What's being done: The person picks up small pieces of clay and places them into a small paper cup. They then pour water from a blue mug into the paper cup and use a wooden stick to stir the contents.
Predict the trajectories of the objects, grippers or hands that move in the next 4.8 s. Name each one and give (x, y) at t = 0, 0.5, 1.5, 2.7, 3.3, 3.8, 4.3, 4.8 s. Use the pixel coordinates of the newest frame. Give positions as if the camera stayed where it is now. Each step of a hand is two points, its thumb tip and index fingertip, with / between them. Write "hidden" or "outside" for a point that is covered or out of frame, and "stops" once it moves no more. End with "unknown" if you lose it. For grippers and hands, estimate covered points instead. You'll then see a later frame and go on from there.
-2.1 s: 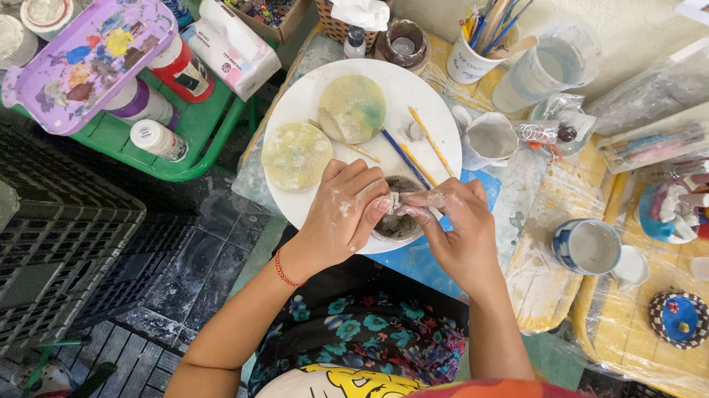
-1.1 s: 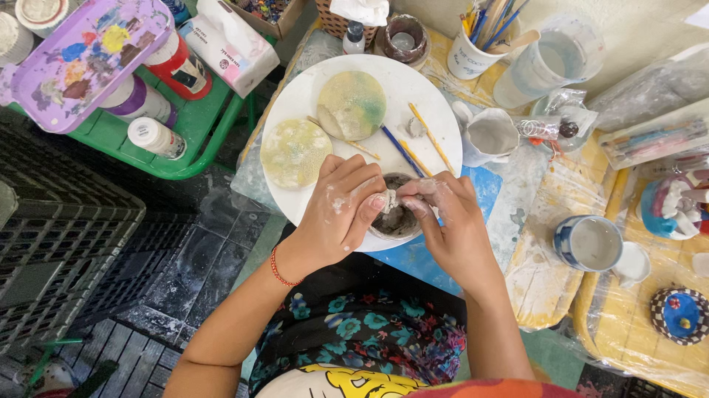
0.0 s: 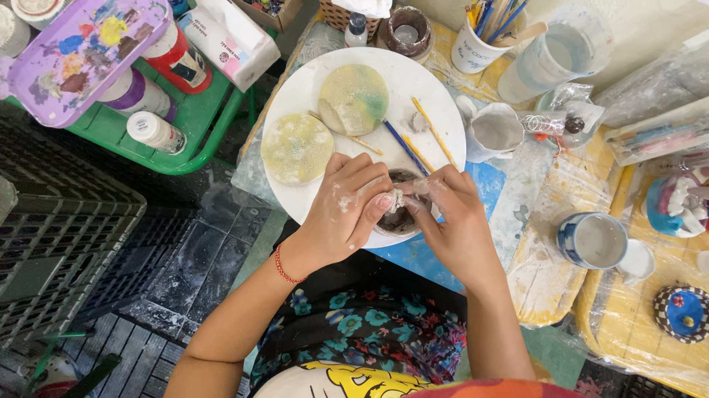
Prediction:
small grey clay piece: (395, 199) (396, 200) (399, 197) (410, 198) (410, 196) (399, 189) stops
left hand: (395, 198)/(382, 200) (397, 199)/(384, 200) (397, 194)/(386, 198) (405, 194)/(398, 201) (408, 190)/(403, 201) (396, 182)/(391, 195) stops
right hand: (406, 203)/(405, 187) (405, 211)/(409, 195) (394, 209)/(404, 195) (399, 203)/(411, 204) (414, 197)/(412, 205) (407, 207)/(412, 203) (413, 195)/(419, 203) (401, 213)/(407, 209)

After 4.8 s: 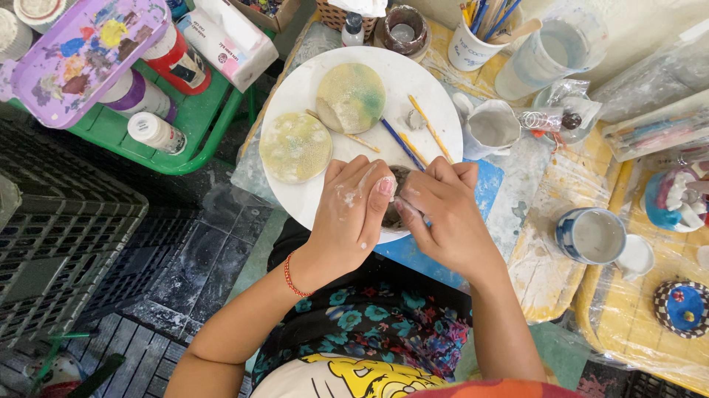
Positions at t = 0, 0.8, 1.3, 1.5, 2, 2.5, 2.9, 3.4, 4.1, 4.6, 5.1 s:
left hand: (389, 180)/(387, 194) (386, 179)/(385, 195) (384, 182)/(383, 195) (384, 180)/(382, 194) (385, 181)/(385, 195) (387, 181)/(385, 196) (388, 181)/(387, 194) (392, 185)/(392, 197) (397, 188)/(391, 204) (402, 189)/(396, 206) (392, 182)/(386, 198)
right hand: (400, 210)/(405, 206) (400, 199)/(409, 199) (397, 200)/(408, 194) (402, 197)/(410, 187) (399, 200)/(401, 185) (400, 207)/(406, 195) (402, 208)/(401, 190) (413, 210)/(410, 194) (396, 205)/(410, 200) (410, 189)/(410, 197) (401, 201)/(413, 200)

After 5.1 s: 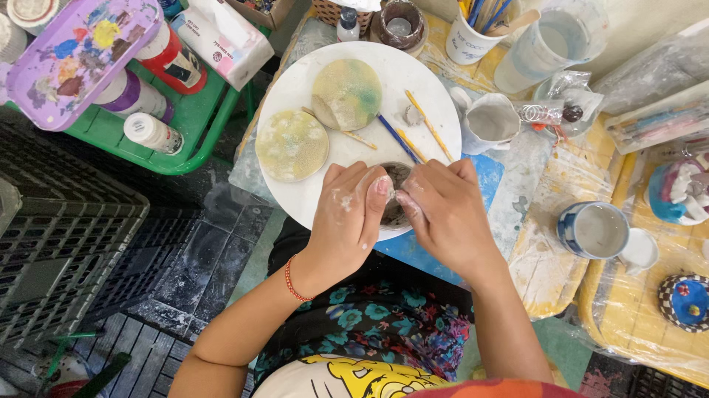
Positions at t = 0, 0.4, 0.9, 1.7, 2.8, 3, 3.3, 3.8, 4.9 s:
small grey clay piece: (391, 190) (379, 184) stops
left hand: (386, 179)/(382, 195) (371, 175)/(373, 187) (377, 176)/(373, 194) (368, 176)/(371, 184) (376, 177)/(377, 190) (373, 174)/(372, 191) stops

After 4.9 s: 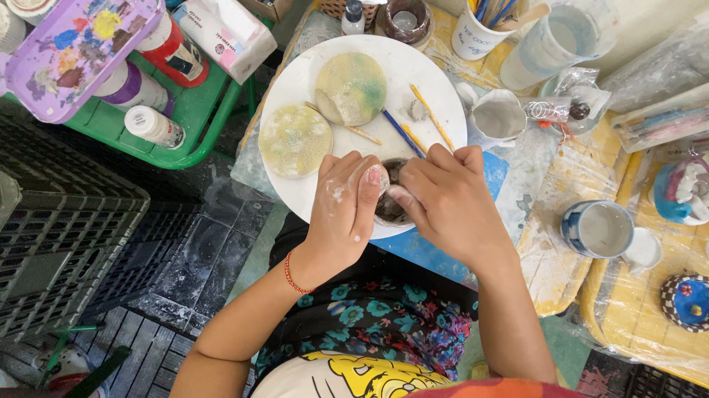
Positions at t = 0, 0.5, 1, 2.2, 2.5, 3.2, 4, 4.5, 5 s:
small grey clay piece: (383, 178) (381, 179) (384, 180) (397, 185) (397, 182) (402, 180) (395, 170) stops
left hand: (375, 169)/(377, 188) (374, 169)/(376, 189) (377, 171)/(380, 188) (393, 179)/(386, 189) (390, 176)/(391, 181) (399, 179)/(392, 183) (393, 170)/(385, 177) stops

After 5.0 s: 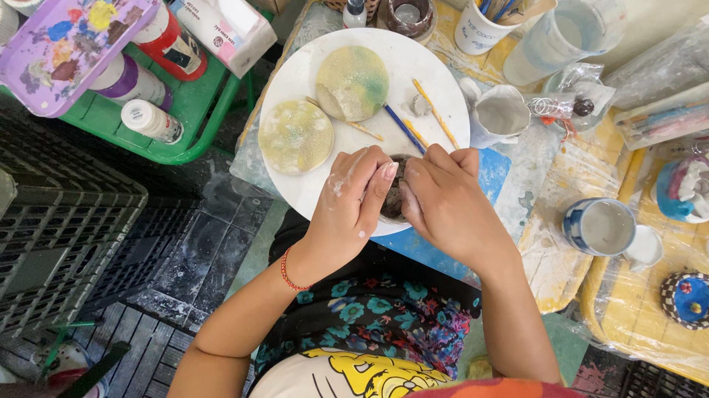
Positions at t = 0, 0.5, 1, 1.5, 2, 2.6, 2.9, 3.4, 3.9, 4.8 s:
left hand: (392, 167)/(386, 174) (392, 169)/(385, 178) (392, 170)/(388, 178) (390, 170)/(387, 176) (388, 168)/(383, 178) (388, 169)/(383, 178) (390, 168)/(387, 178) (392, 168)/(389, 177) (393, 169)/(388, 177) (403, 181)/(394, 187)
right hand: (403, 194)/(411, 189) (390, 198)/(405, 197) (406, 187)/(413, 182) (394, 196)/(400, 185) (394, 187)/(417, 190) (392, 190)/(408, 181) (396, 186)/(414, 185) (398, 194)/(408, 185) (401, 193)/(405, 178) (411, 208)/(412, 175)

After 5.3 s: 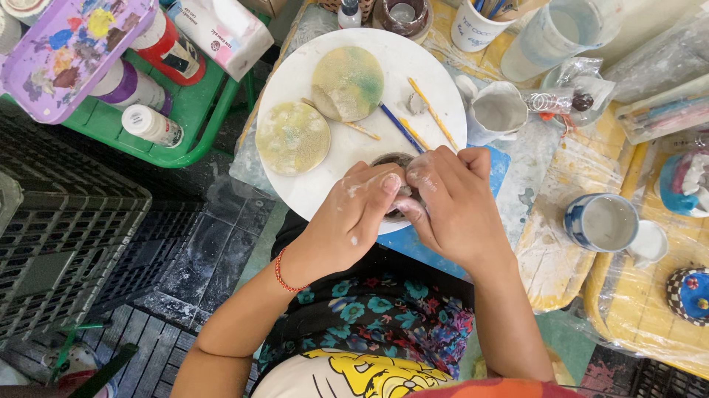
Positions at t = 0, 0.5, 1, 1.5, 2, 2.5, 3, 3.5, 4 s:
small grey clay piece: (403, 190) (407, 181) (397, 175) (398, 179) (406, 184) (406, 188) (398, 187) (402, 178) (401, 174)
left hand: (395, 181)/(392, 202) (397, 186)/(398, 185) (387, 172)/(389, 164) (391, 175)/(387, 169) (398, 193)/(397, 181) (397, 196)/(390, 185) (399, 201)/(381, 191) (393, 186)/(391, 177) (393, 176)/(386, 173)
right hand: (396, 204)/(408, 179) (411, 193)/(419, 182) (404, 192)/(417, 192) (395, 190)/(416, 194) (408, 195)/(412, 183) (405, 193)/(411, 182) (404, 196)/(404, 179) (412, 193)/(410, 174) (412, 192)/(411, 179)

